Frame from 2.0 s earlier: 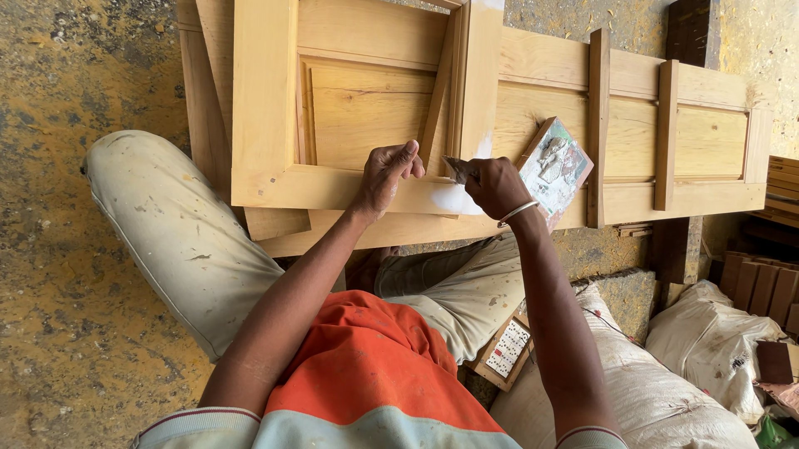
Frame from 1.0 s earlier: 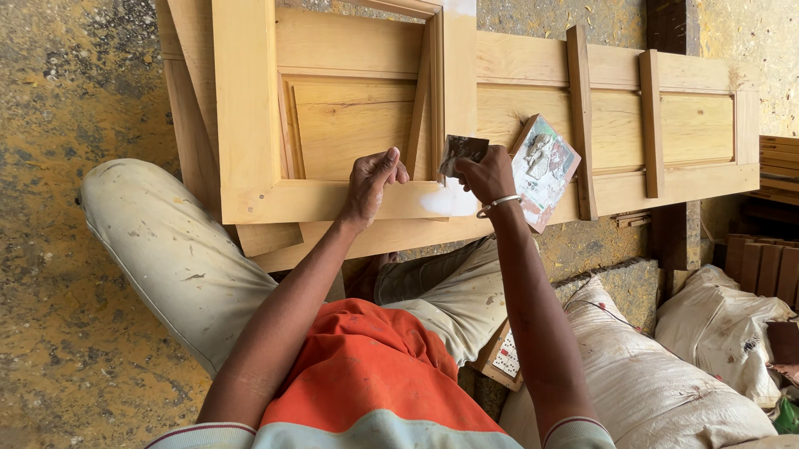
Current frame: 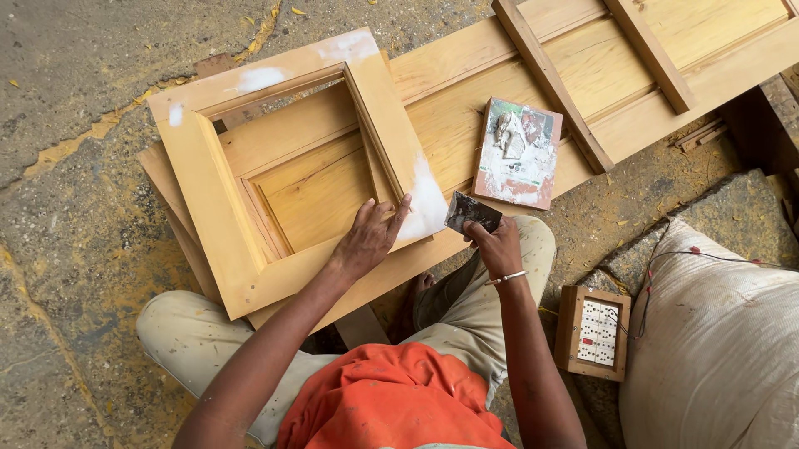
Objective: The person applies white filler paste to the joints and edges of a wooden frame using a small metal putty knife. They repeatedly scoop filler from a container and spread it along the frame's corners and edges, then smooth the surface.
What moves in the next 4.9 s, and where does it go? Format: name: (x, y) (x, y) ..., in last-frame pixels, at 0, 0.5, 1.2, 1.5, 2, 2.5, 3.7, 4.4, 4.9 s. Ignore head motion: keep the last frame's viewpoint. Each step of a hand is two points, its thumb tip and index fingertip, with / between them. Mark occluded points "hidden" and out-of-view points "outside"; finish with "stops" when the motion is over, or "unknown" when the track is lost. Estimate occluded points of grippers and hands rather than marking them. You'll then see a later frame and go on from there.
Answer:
small metal putty knife: (472, 215) (454, 202) (412, 239) (435, 205) (421, 221) (513, 221) (415, 224) (437, 219) (454, 222)
left hand: (389, 226)/(407, 196) (278, 227)/(273, 210) (217, 246)/(173, 235) (216, 247)/(172, 237) (218, 242)/(173, 232) (247, 243)/(197, 226) (271, 243)/(198, 222) (265, 246)/(192, 224) (262, 241)/(190, 218)
right hand: (468, 223)/(466, 229) (449, 209)/(452, 210) (418, 245)/(412, 232) (439, 211)/(444, 216) (426, 217)/(431, 223) (509, 215)/(512, 218) (415, 238)/(416, 237) (460, 223)/(438, 222) (466, 223)/(455, 221)

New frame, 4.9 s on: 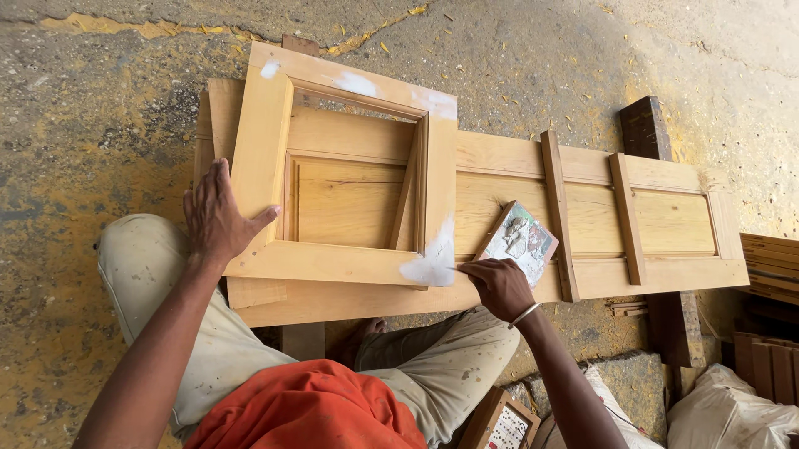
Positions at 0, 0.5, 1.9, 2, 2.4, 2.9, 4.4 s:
small metal putty knife: (459, 268) (431, 253) hidden hidden (471, 216) (444, 231) (435, 263)
square wooden frame with white filler patches: (350, 170) (350, 170) (350, 170) (350, 170) (350, 170) (350, 170) (341, 153)
left hand: (278, 211)/(220, 159) (277, 215)/(218, 163) (281, 213)/(217, 159) (281, 214)/(218, 160) (282, 213)/(217, 157) (281, 213)/(220, 159) (263, 165)/(220, 96)
right hand: (470, 273)/(460, 268) (446, 257)/(433, 254) (457, 237)/(456, 249) (454, 233)/(452, 246) (479, 210)/(479, 212) (454, 237)/(444, 232) (446, 274)/(438, 259)

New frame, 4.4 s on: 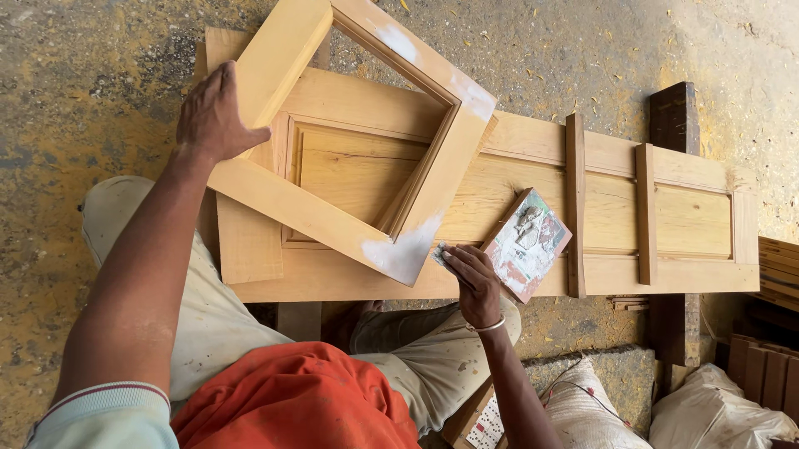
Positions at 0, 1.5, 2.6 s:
small metal putty knife: (443, 257) (457, 238) (492, 276)
square wooden frame with white filler patches: (351, 132) (336, 141) (340, 153)
left hand: (267, 139)/(224, 60) (264, 140)/(223, 68) (371, 215)/(341, 167)
right hand: (454, 269)/(447, 253) (461, 240)/(462, 238) (507, 271)/(501, 268)

